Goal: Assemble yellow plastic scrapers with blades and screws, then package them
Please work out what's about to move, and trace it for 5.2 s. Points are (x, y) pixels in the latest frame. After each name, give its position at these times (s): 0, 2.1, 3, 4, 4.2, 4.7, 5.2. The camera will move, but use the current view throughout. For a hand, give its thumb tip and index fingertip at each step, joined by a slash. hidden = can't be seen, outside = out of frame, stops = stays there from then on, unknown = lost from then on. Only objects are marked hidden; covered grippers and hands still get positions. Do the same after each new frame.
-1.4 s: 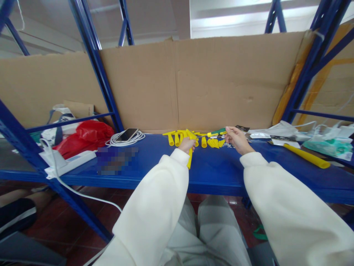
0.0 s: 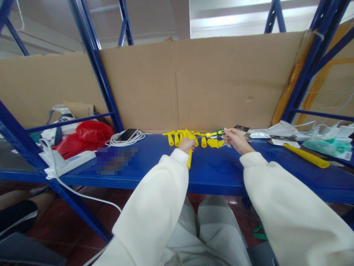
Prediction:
green and yellow screwdriver: (215, 134) (211, 142) (211, 150) stops
yellow plastic scraper: (191, 149) (191, 149) (196, 144) (202, 139) (206, 141) stops
left hand: (197, 142)/(197, 140) (196, 141)/(196, 139) (197, 145)/(199, 134) (199, 148)/(207, 142) (200, 148)/(207, 143) (202, 148)/(211, 143) (202, 147)/(210, 142)
right hand: (223, 128)/(225, 133) (212, 138)/(218, 140) (231, 143)/(227, 144) (224, 150)/(225, 150) (218, 144)/(220, 145) (209, 144)/(213, 146) (210, 144)/(213, 144)

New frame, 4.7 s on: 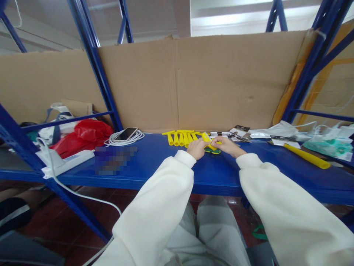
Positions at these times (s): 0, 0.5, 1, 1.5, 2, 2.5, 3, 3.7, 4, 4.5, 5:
yellow plastic scraper: (207, 140) (207, 140) (208, 139) (208, 138) (209, 137) (199, 141) (198, 146) (198, 146) (198, 146) (202, 148) (203, 149)
left hand: (202, 148)/(211, 143) (202, 147)/(211, 142) (202, 147)/(211, 141) (204, 145)/(212, 138) (202, 145)/(212, 138) (204, 142)/(204, 129) (205, 142)/(201, 130) (206, 141)/(202, 130) (205, 142)/(202, 131) (210, 146)/(209, 134) (211, 148)/(211, 136)
right hand: (209, 144)/(213, 146) (211, 144)/(213, 144) (210, 141)/(214, 141) (211, 141)/(213, 139) (223, 137)/(221, 139) (234, 145)/(231, 147) (236, 146)/(234, 148) (233, 147)/(232, 148) (232, 148)/(232, 150) (214, 136)/(217, 138) (212, 138)/(216, 140)

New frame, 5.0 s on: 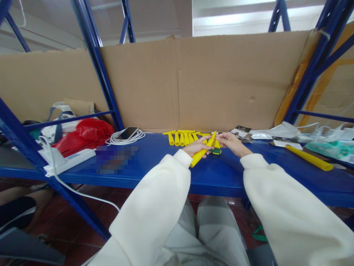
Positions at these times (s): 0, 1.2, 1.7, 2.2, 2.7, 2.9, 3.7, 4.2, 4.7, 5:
green and yellow screwdriver: (215, 151) (213, 150) (219, 138) (226, 131) (223, 132) stops
yellow plastic scraper: (204, 149) (200, 146) (197, 146) stops
left hand: (211, 149)/(212, 136) (206, 143)/(204, 132) (204, 141)/(199, 131) stops
right hand: (213, 138)/(217, 140) (213, 156)/(214, 150) (217, 131)/(223, 135) (230, 123)/(234, 129) (228, 124)/(231, 130) (228, 125)/(230, 130) (229, 126)/(231, 130) (228, 128)/(229, 131) (231, 121)/(231, 130) (229, 125)/(229, 130)

